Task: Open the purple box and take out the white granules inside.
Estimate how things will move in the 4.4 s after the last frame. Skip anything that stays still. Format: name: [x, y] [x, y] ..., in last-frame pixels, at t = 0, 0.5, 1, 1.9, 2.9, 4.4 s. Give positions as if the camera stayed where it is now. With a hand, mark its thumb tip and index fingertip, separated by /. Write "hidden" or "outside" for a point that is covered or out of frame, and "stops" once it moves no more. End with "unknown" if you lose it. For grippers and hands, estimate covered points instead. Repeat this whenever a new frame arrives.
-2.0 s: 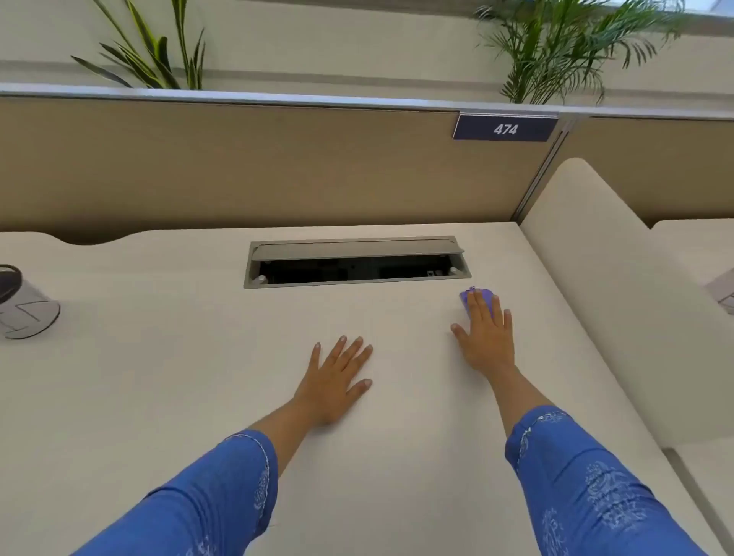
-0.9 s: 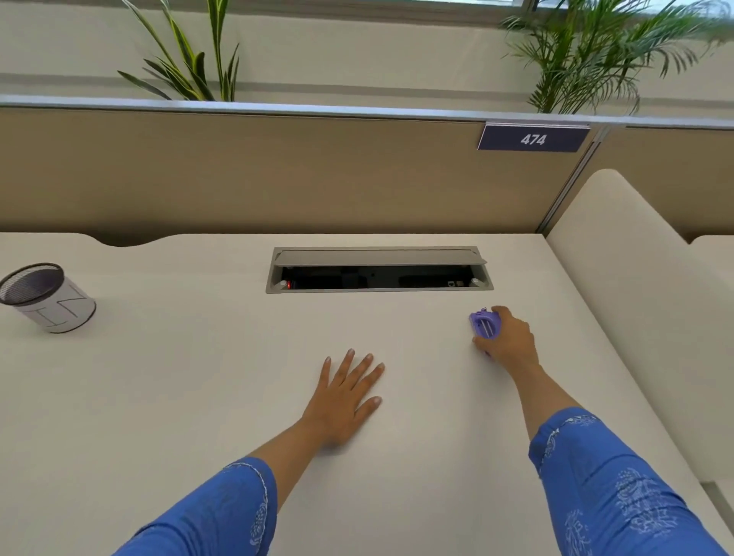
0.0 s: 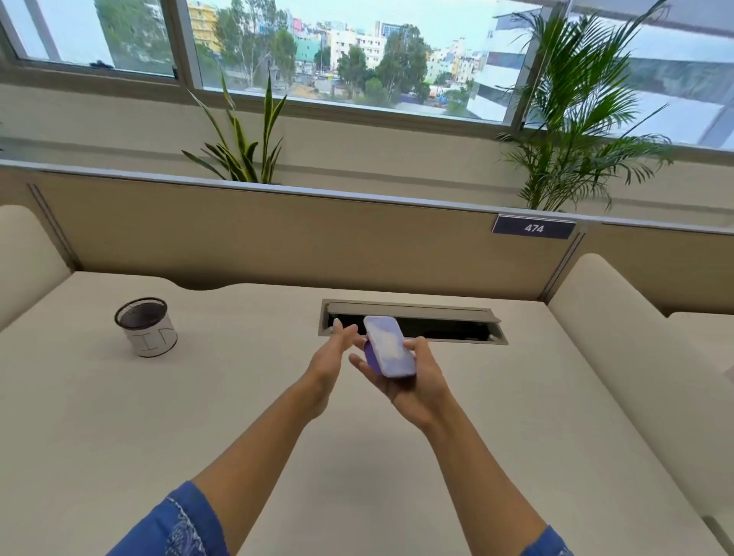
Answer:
purple box (hole punch): [385, 350] [319, 372] [299, 397] [280, 398] [273, 406] [267, 399]
translucent plastic lid: [390, 346] [320, 371] [294, 398] [272, 399] [262, 409] [251, 402]
left hand: [345, 316]/[373, 332] [285, 337]/[322, 343] [288, 363]/[323, 379] [270, 363]/[301, 375] [275, 369]/[300, 383] [256, 367]/[291, 381]
right hand: [395, 341]/[374, 339] [326, 357]/[314, 361] [299, 385]/[311, 381] [301, 380]/[313, 360] [284, 361]/[282, 350] [238, 440]/[245, 428]

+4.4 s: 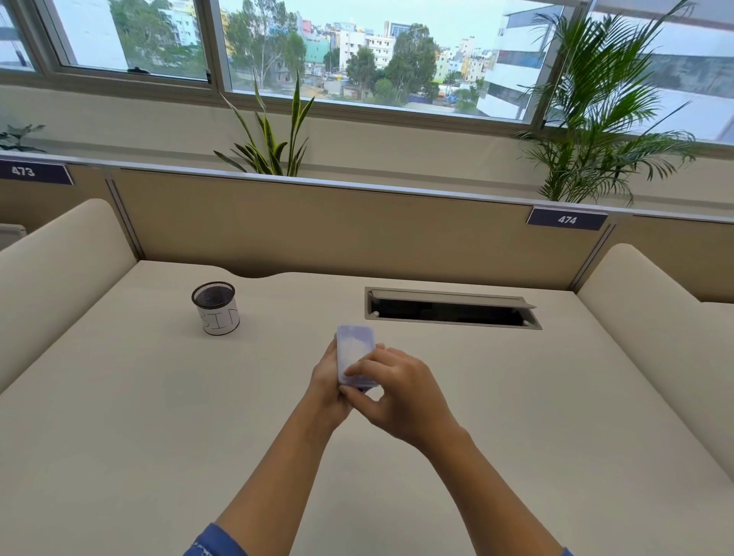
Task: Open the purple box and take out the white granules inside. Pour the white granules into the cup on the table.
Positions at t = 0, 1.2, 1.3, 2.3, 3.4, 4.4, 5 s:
purple box (hole punch): [356, 359] [348, 359] [347, 360] [332, 387] [240, 338] [179, 292] [187, 277]
translucent plastic lid: [357, 354] [382, 343] [382, 345] [395, 418] [366, 423] hidden hidden
white granules: hidden [347, 360] [345, 362] [330, 390] [240, 339] [180, 292] [192, 279]
left hand: [342, 333]/[373, 345] [335, 338]/[358, 340] [333, 340]/[355, 342] [322, 373]/[347, 371] [206, 324]/[243, 317] [161, 285]/[175, 284] [174, 264]/[172, 259]
right hand: [345, 386]/[348, 378] [406, 357]/[404, 362] [405, 360]/[401, 364] [408, 428]/[406, 435] [235, 365]/[264, 347] [176, 304]/[198, 289] [201, 296]/[207, 282]

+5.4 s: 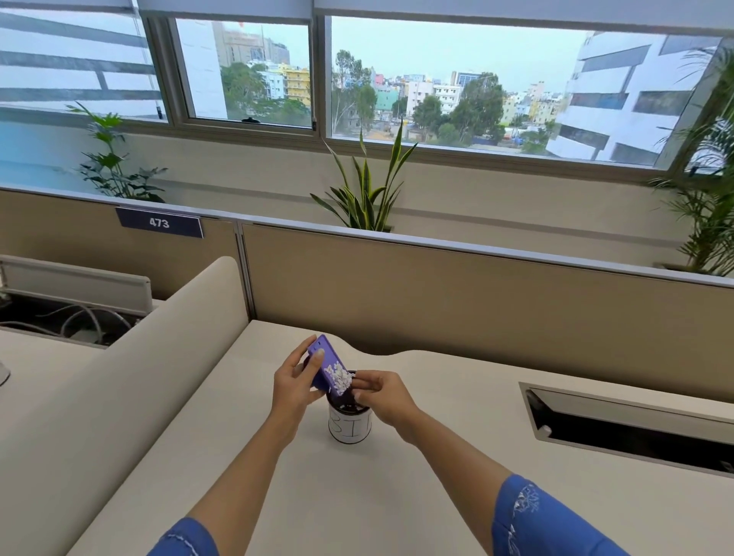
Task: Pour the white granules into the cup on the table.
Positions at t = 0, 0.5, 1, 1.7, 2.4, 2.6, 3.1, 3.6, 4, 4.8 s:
purple box (hole punch): [329, 366] [334, 362] [327, 356] [324, 353] [344, 361] [340, 359] [350, 360] [342, 358] [377, 387] [328, 349]
left hand: [321, 354]/[313, 340] [330, 352]/[325, 335] [314, 343]/[318, 329] [310, 340]/[314, 326] [343, 351]/[343, 331] [336, 349]/[339, 328] [348, 354]/[351, 331] [339, 352]/[341, 328] [371, 402]/[396, 380] [321, 341]/[325, 321]
right hand: [357, 394]/[354, 379] [362, 396]/[352, 378] [371, 389]/[361, 377] [365, 389]/[359, 374] [369, 391]/[356, 368] [366, 389]/[359, 370] [368, 386]/[361, 366] [370, 385]/[360, 374] [402, 354]/[362, 374] [383, 359]/[369, 366]

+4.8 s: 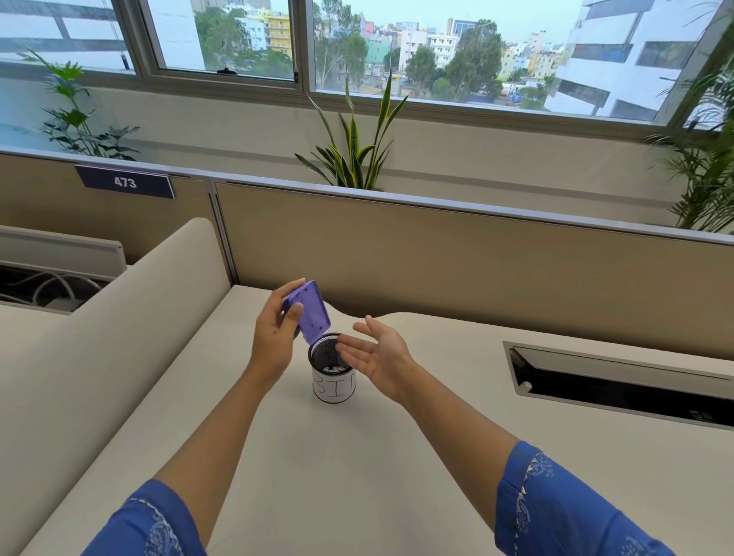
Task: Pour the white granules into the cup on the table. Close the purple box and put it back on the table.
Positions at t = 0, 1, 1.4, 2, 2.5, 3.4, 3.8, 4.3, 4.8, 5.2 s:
purple box (hole punch): [307, 312] [334, 334] [399, 406] [435, 509] [482, 524] [602, 547] [669, 555] outside outside outside
translucent plastic lid: hidden hidden hidden hidden hidden [630, 553] outside outside outside outside
left hand: [299, 303]/[304, 283] [311, 323]/[318, 306] [373, 390]/[383, 373] [412, 487]/[425, 469] [456, 500]/[467, 479] [579, 520]/[577, 492] [646, 525]/[653, 490] [682, 516]/[680, 470] [675, 508]/[688, 467] [732, 536]/outside
right hand: [364, 320]/[351, 328] [394, 344]/[379, 343] [479, 428]/[464, 419] outside/[559, 519] outside [633, 481]/[612, 474] [703, 499]/[691, 488] outside outside outside

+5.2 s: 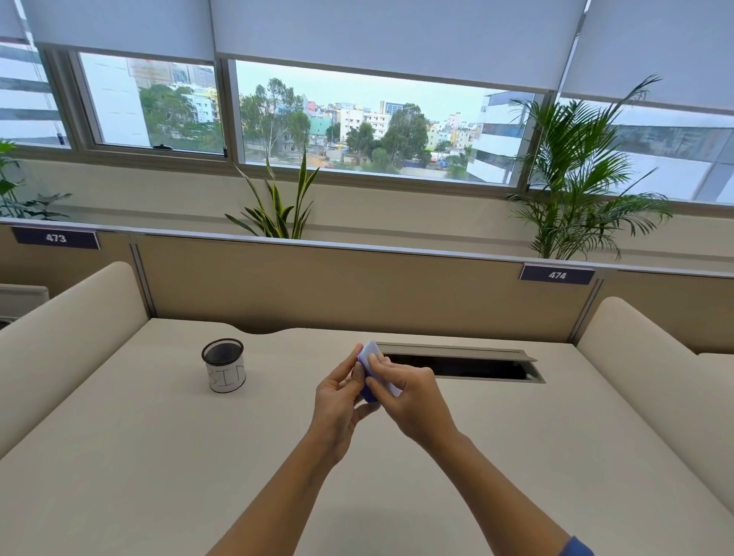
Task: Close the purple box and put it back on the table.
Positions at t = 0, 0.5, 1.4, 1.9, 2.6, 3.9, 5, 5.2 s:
purple box (hole punch): [372, 373] [370, 369] [384, 377] [384, 378] [364, 381] [388, 392] [473, 401] [498, 403]
left hand: [363, 367]/[370, 347] [371, 367]/[371, 347] [369, 352]/[373, 344] [368, 345]/[377, 349] [345, 353]/[348, 348] [410, 402]/[386, 380] [487, 442]/[463, 387] [483, 444]/[465, 405]
right hand: [369, 378]/[365, 354] [369, 383]/[368, 352] [392, 364]/[390, 344] [390, 362]/[387, 347] [376, 390]/[370, 386] [420, 386]/[415, 384] [459, 417]/[482, 394] [485, 418]/[505, 398]

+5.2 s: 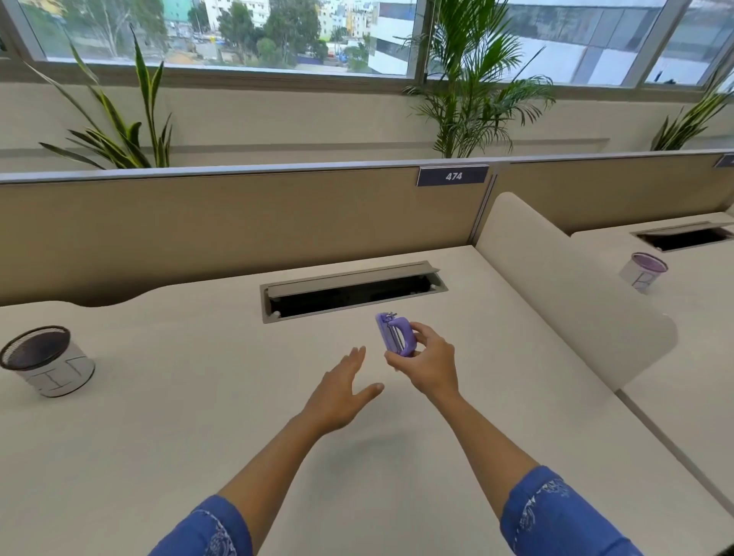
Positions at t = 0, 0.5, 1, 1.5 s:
purple box (hole punch): [396, 335] [459, 317] [455, 305] [456, 304]
left hand: [384, 381]/[364, 342] [365, 385]/[343, 351] [364, 380]/[342, 341] [365, 378]/[339, 345]
right hand: [383, 354]/[404, 325] [453, 336]/[466, 319] [454, 319]/[464, 305] [452, 330]/[470, 300]

